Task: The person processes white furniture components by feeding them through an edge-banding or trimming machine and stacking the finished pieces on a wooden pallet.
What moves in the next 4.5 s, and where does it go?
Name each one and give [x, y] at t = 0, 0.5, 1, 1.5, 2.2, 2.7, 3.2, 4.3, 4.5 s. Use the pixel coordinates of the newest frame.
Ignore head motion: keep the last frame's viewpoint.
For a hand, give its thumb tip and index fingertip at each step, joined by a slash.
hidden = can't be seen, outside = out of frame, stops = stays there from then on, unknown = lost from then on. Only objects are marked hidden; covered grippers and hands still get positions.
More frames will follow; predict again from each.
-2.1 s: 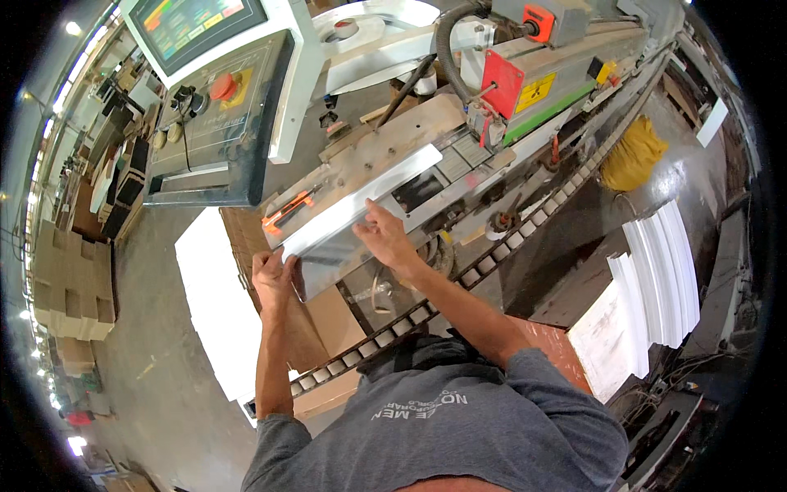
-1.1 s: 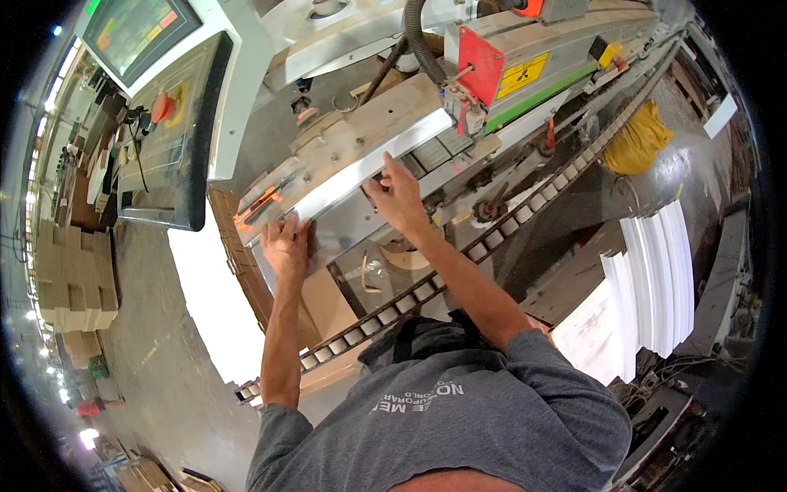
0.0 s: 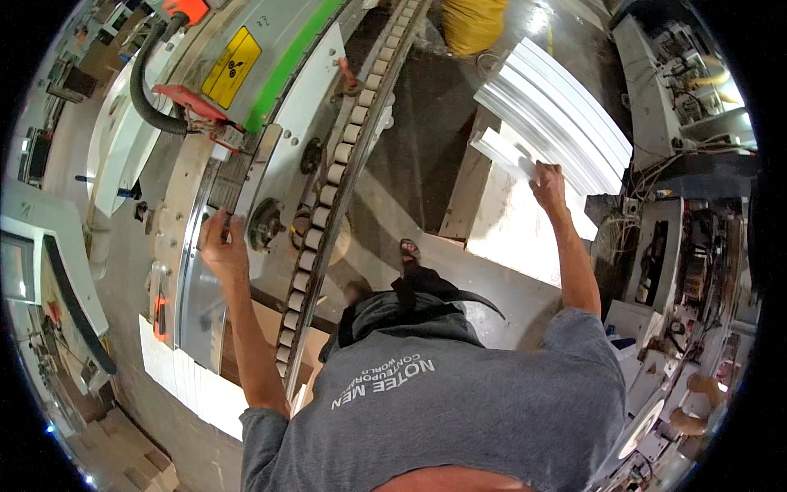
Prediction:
white board strip: [542, 180] [444, 200] [216, 279] [195, 265] [197, 239] [216, 174] [218, 158] hidden hidden
white board strip: hidden hidden [534, 185] [534, 185] [534, 185] [534, 185] [535, 180] [245, 290] [204, 294]
left hand: [232, 221]/[222, 212] [314, 255]/[302, 234] [217, 341]/[198, 335] [200, 339]/[186, 337] [198, 314]/[187, 311] [208, 246]/[196, 242] [214, 196]/[206, 189] [231, 341]/[212, 328] [212, 345]/[196, 337]
right hand: [529, 182]/[533, 159] [455, 216]/[442, 188] [239, 302]/[219, 282] [209, 280]/[206, 249] [207, 257]/[206, 219] [245, 213]/[235, 188] [493, 171]/[500, 144] [253, 308]/[225, 297] [230, 307]/[214, 290]

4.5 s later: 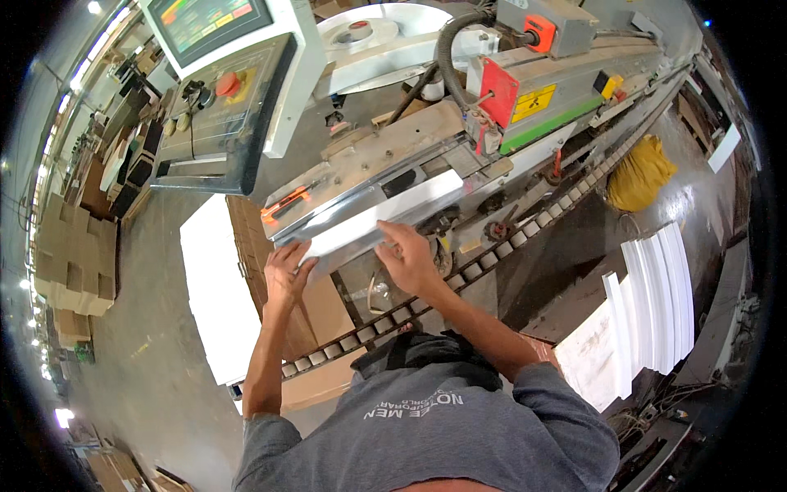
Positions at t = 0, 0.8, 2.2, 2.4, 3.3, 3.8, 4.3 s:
white board strip: [375, 219] [365, 192] [460, 143] hidden hidden hidden hidden
white board strip: [622, 333] [622, 333] [628, 321] [625, 330] [442, 240] [370, 200] [363, 194]
left hand: [317, 261]/[311, 243] [292, 247]/[284, 237] [425, 168]/[420, 156] [437, 187]/[437, 175] [360, 271]/[363, 250] [302, 248]/[297, 236] [293, 247]/[287, 237]
right hand: [381, 248]/[380, 224] [358, 219]/[374, 193] [598, 293]/[615, 276] [610, 327]/[625, 311] [429, 259]/[422, 233] [364, 226]/[376, 199] [353, 219]/[370, 196]

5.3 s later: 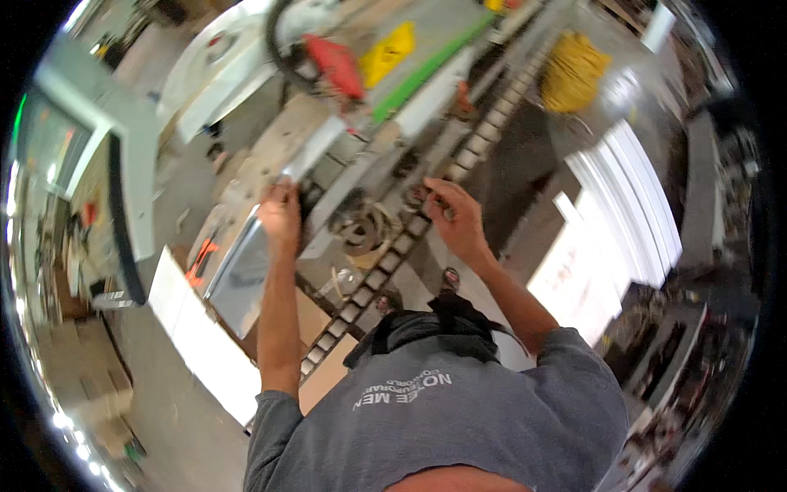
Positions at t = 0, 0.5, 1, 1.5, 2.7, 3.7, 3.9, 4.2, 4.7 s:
white board strip: [594, 242] [588, 244] [426, 258] [266, 247] [279, 188] hidden hidden hidden hidden
bundle of white board strips: [615, 215] [615, 215] [615, 215] [615, 215] [615, 215] [615, 215] [615, 215] [603, 212] [597, 221]
white board strip: hidden hidden hidden hidden hidden [630, 211] [630, 211] [619, 210] [615, 218]
left hand: [292, 187]/[286, 180] [319, 198]/[318, 187] [353, 281]/[359, 252] [242, 313]/[230, 300] [254, 250]/[246, 245] [493, 221]/[496, 203] [530, 173]/[525, 161] [550, 135]/[538, 133] [545, 144]/[546, 150]
right hand: [434, 203]/[431, 178] [578, 249]/[586, 234] [426, 266]/[410, 237] [286, 272]/[280, 247] [294, 192]/[308, 158] [589, 307]/[592, 303] [613, 291]/[620, 289] [617, 274]/[618, 274] [615, 281]/[615, 281]

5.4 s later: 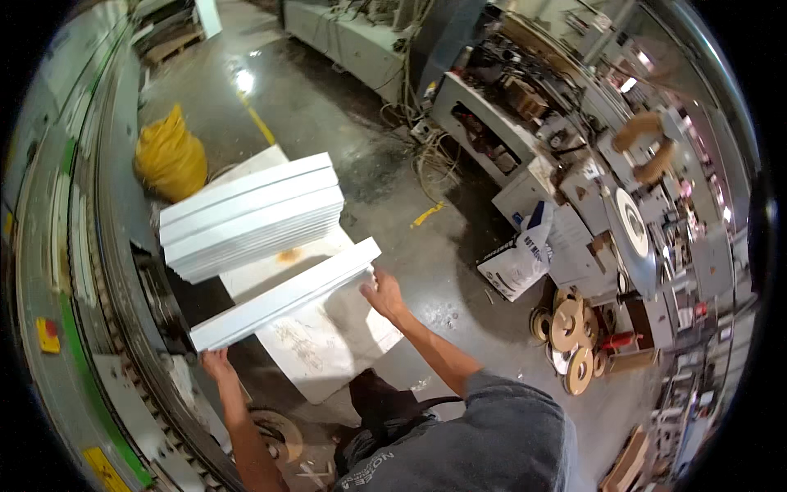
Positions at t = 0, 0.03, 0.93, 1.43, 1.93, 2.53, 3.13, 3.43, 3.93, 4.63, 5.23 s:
bundle of white board strips: [289, 296] [287, 298] [271, 321] stops
white board strip: [288, 292] [285, 293] [279, 294] outside outside outside outside outside outside hidden hidden
white board strip: hidden hidden hidden [278, 295] [278, 295] [278, 295] [278, 295] [278, 295] [278, 295] [277, 273] outside
left hand: [202, 338]/[206, 334] [201, 339]/[206, 334] [235, 429]/[216, 424] outside outside outside outside outside outside outside outside
right hand: [365, 284]/[374, 270] [368, 290]/[378, 274] [317, 286]/[293, 271] outside outside outside outside outside outside [294, 281]/[270, 260] [254, 474]/[228, 479]

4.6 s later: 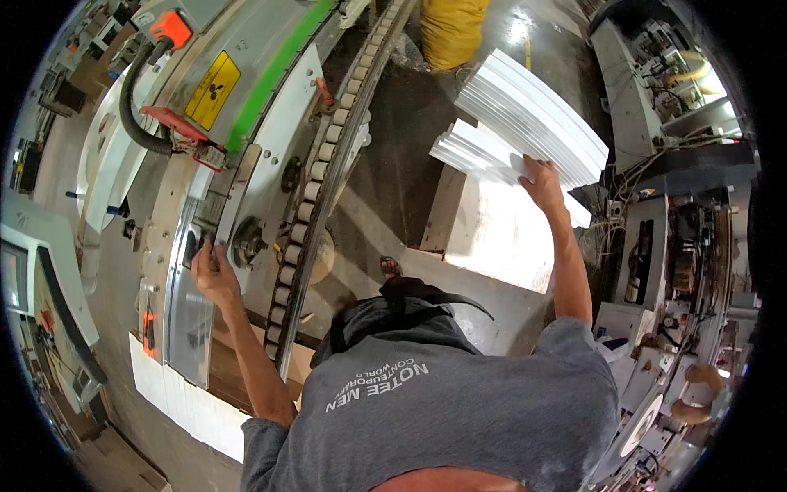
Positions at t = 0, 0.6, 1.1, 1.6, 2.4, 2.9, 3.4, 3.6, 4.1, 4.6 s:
white board strip: [523, 165] [307, 265] [195, 309] [177, 296] [184, 251] [205, 194] hidden hidden hidden hidden
white board strip: hidden [493, 188] [493, 188] [493, 188] [493, 188] [493, 188] [516, 165] [518, 174] [266, 288] [168, 325]
left hand: [217, 249]/[207, 242] [276, 299]/[254, 280] [208, 345]/[193, 340] [190, 354]/[177, 355] [186, 308]/[178, 306] [198, 242]/[193, 240] [222, 222]/[218, 220] [240, 235]/[237, 230] [258, 300]/[241, 277] [195, 368]/[178, 360]
right hand: [520, 181]/[524, 154] [353, 250]/[324, 230] [210, 292]/[192, 279] [198, 286]/[196, 278] [197, 244]/[197, 213] [307, 217]/[298, 201] [509, 176]/[511, 148] [523, 181]/[519, 156] [329, 261]/[294, 245] [200, 322]/[188, 304]

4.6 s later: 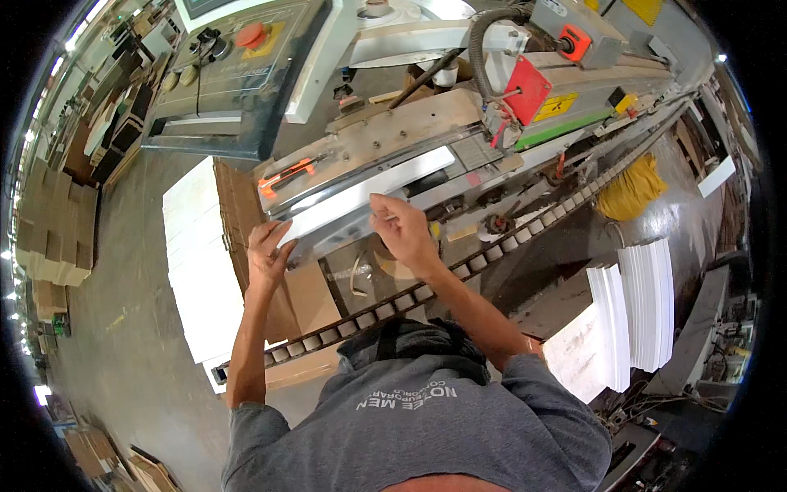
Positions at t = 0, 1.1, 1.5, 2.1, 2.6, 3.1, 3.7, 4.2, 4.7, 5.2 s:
white board strip: [363, 194] [393, 164] [451, 144] hidden hidden hidden hidden hidden hidden hidden
white board strip: [621, 325] [621, 325] [621, 325] [627, 323] [618, 319] [482, 244] [374, 180] [367, 178] [404, 158] [462, 142]
left hand: [294, 243]/[291, 223] [315, 210]/[313, 200] [378, 179]/[372, 171] [444, 168]/[442, 156] [453, 203]/[456, 191] [416, 252]/[428, 222] [309, 218]/[301, 207] [289, 224]/[283, 211] [334, 201]/[326, 188] [411, 166]/[405, 156]
right hand: [372, 221]/[373, 197] [388, 183]/[408, 158] [442, 165]/[451, 147] [605, 318]/[622, 303] [614, 329]/[624, 314] [487, 258]/[477, 230] [374, 199]/[380, 190] [359, 200]/[377, 175] [400, 175]/[422, 153] [498, 218]/[504, 198]

